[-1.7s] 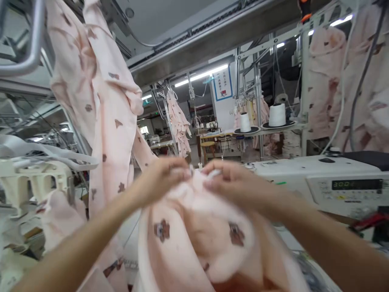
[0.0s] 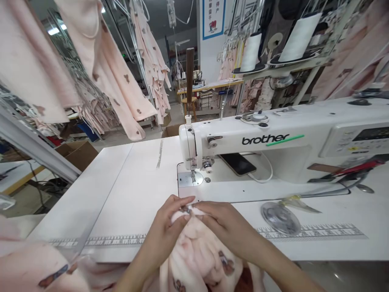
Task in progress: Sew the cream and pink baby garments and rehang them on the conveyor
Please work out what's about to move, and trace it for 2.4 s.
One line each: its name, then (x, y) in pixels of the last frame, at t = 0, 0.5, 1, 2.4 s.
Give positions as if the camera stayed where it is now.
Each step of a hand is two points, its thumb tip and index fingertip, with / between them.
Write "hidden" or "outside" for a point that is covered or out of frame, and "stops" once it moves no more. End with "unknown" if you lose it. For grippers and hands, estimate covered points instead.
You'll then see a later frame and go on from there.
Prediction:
pink bear-print baby garment: (198, 260) (201, 233) (203, 227) (202, 223)
left hand: (190, 212)/(194, 199) (192, 185)/(191, 189) (189, 178)/(191, 181) (189, 174)/(191, 175)
right hand: (198, 213)/(198, 226) (199, 183)/(203, 190) (204, 178)/(203, 180) (203, 173)/(204, 179)

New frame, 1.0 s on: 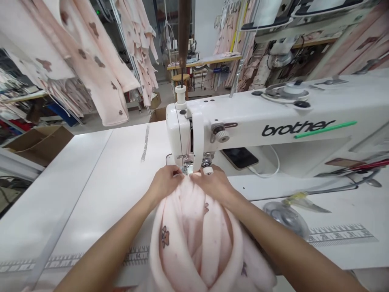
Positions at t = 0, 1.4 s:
left hand: (179, 176)/(181, 178) (179, 170)/(182, 170)

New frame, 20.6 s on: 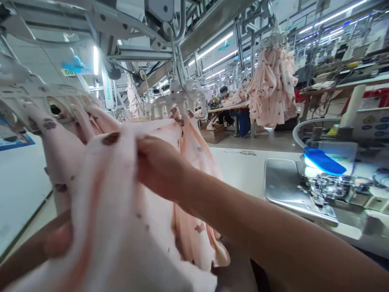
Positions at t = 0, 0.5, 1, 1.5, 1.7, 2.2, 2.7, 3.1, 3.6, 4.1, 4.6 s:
pink bear-print fleece garment piece: (131, 207) (107, 194) (208, 190) (211, 175) (206, 172) (222, 173) (224, 178) (229, 174) (227, 178) (230, 178) (227, 176)
right hand: (126, 144)/(127, 140) (158, 206)/(145, 218) (288, 244)/(279, 240) (346, 203)/(344, 206) (343, 200)/(347, 201) (341, 220)/(327, 234) (335, 223)/(320, 214) (335, 222)/(338, 211) (320, 246)/(316, 259) (375, 276)/(366, 291) (382, 265)/(355, 255)

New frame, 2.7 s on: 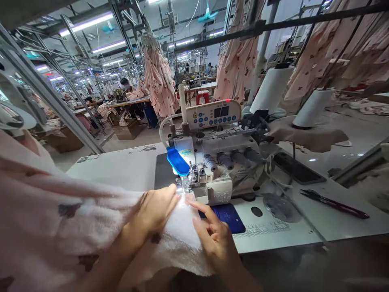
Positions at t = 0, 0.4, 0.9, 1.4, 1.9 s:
pink bear-print fleece garment piece: (91, 231) (94, 222) (86, 239) (89, 238) (86, 235)
left hand: (175, 195)/(171, 203) (187, 204)/(183, 195) (187, 257)/(194, 248) (189, 282)/(198, 269) (184, 247)/(194, 228)
right hand: (193, 218)/(188, 208) (194, 216)/(195, 196) (188, 260)/(190, 269) (215, 271)/(214, 290) (215, 251)/(204, 254)

